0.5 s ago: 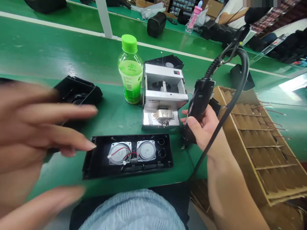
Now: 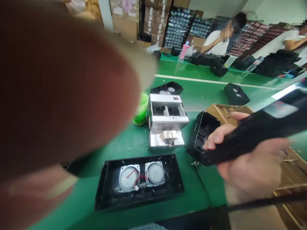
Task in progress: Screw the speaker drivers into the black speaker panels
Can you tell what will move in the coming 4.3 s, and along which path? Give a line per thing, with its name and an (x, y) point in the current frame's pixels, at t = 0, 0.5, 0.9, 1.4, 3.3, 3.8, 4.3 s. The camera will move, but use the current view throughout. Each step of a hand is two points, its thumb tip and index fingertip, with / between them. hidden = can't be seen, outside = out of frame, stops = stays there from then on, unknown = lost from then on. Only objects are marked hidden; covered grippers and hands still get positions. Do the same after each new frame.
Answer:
black electric screwdriver: (261, 128) (227, 100) (216, 88) (237, 82) hidden hidden (212, 125)

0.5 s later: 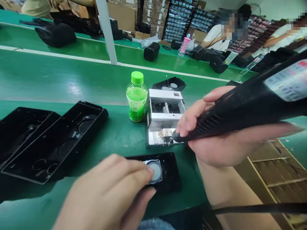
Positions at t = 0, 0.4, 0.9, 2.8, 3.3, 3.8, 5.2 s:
black electric screwdriver: (249, 102) (236, 87) (255, 84) hidden hidden (228, 135) (218, 144)

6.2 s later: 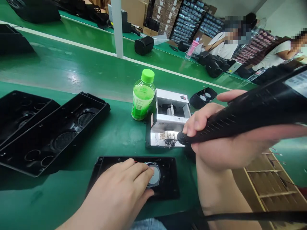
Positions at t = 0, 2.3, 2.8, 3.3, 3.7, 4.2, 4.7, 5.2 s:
black electric screwdriver: (252, 110) hidden hidden outside outside hidden hidden hidden
left hand: (150, 181)/(153, 172) (147, 180)/(155, 170) (165, 164)/(167, 165) (171, 140)/(169, 149) (184, 187)/(196, 198) (181, 196)/(179, 189) (156, 175)/(159, 167) (152, 175)/(155, 171)

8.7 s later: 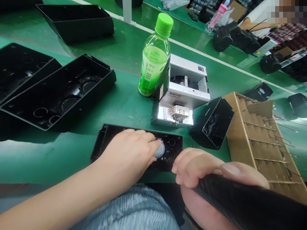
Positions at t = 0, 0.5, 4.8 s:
black electric screwdriver: (249, 201) (279, 204) hidden
left hand: (152, 156)/(157, 147) (151, 155)/(157, 146) (143, 169)/(146, 165)
right hand: (221, 168)/(200, 192) (287, 214)/(238, 161) unknown

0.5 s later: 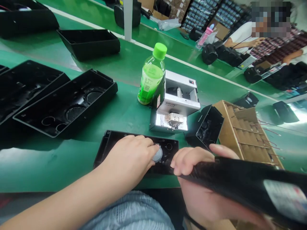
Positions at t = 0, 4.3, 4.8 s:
left hand: (151, 158)/(157, 150) (144, 171)/(146, 168) (145, 172)/(147, 169)

